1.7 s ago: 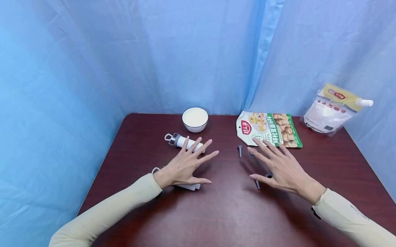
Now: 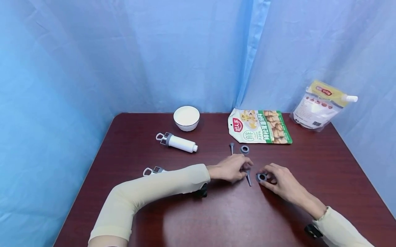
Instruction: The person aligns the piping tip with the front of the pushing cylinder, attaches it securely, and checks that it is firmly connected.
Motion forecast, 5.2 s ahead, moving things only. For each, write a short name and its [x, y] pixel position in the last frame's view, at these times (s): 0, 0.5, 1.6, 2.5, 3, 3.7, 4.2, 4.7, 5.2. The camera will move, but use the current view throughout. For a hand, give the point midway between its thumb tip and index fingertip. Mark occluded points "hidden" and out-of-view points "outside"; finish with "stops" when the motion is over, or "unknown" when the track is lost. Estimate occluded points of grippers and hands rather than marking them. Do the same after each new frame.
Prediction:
long gray piping tip: [249, 178] [251, 179] [244, 170] [239, 165] [238, 169] [236, 167] [236, 166] [237, 167] [241, 168]
gray screw ring: [262, 177] [263, 178] [259, 176] [246, 166] [236, 165] [229, 163] [228, 163] [228, 164] [232, 166]
left hand: [251, 168] [251, 172] [243, 169] [238, 163] [234, 165] [228, 162] [222, 163] [199, 169] [180, 178]
right hand: [262, 177] [263, 179] [261, 175] [250, 168] [240, 167] [233, 164] [231, 164] [232, 165] [235, 167]

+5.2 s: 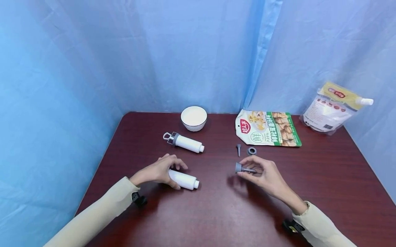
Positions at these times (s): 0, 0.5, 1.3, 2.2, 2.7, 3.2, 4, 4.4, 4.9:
white piping cylinder with gray plunger: [178, 178] [178, 179] [188, 178] [197, 179] [198, 179] stops
long gray piping tip: [247, 170] [249, 171] [244, 174] [234, 180] stops
gray screw ring: [238, 167] [240, 169] [234, 171] [224, 178] stops
left hand: [186, 178] [185, 180] [198, 179] [207, 179] [208, 179] stops
right hand: [242, 168] [244, 170] [238, 172] [228, 178] [228, 178] [227, 179] [227, 175] [225, 179] [224, 179]

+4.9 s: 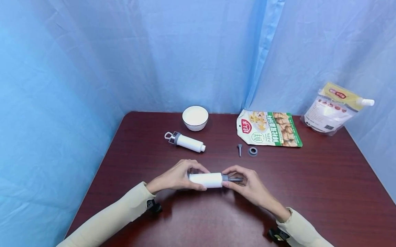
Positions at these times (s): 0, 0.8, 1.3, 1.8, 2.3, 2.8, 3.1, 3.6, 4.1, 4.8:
left hand: [211, 181] [210, 183] [210, 185] [210, 184] [210, 184] [209, 185] [210, 185] [208, 184] [205, 181] [199, 181]

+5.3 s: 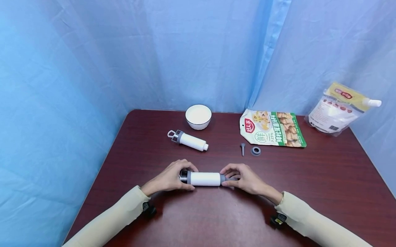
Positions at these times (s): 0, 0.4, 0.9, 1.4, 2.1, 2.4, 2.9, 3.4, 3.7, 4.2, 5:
left hand: [199, 180] [201, 180] [203, 179] [203, 179] [223, 159] [236, 150] [244, 144] [246, 145] [247, 148] [245, 152] [242, 152]
right hand: [224, 178] [224, 179] [226, 180] [226, 179] [251, 165] [260, 158] [261, 150] [257, 151] [258, 153] [259, 155] [261, 156]

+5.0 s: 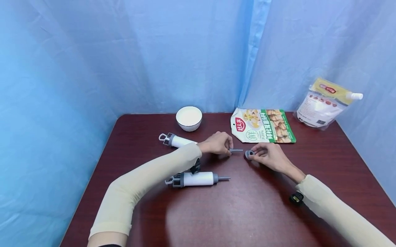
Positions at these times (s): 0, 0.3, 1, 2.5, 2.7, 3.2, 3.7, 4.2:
long gray piping tip: [236, 150] [236, 153] [232, 151] [233, 158] [235, 159] stops
gray screw ring: [249, 154] [248, 155] [244, 152] [229, 156] stops
left hand: [233, 151] [233, 152] [231, 152] [228, 158] [228, 157] [225, 156] [206, 149] [190, 145]
right hand: [252, 154] [251, 153] [247, 152] [233, 156] stops

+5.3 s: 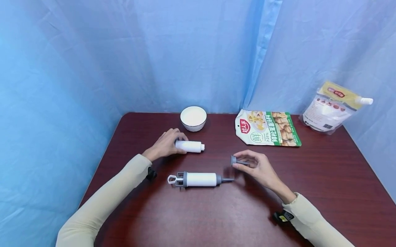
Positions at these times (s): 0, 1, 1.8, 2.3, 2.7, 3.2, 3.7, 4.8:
white piping cylinder with gray plunger: [184, 145] [189, 153] [199, 161] [201, 163] [202, 164] [203, 164] [203, 165] [206, 163]
left hand: [190, 147] [196, 154] [207, 162] [209, 164] [210, 165] [212, 165] [211, 165] [214, 164]

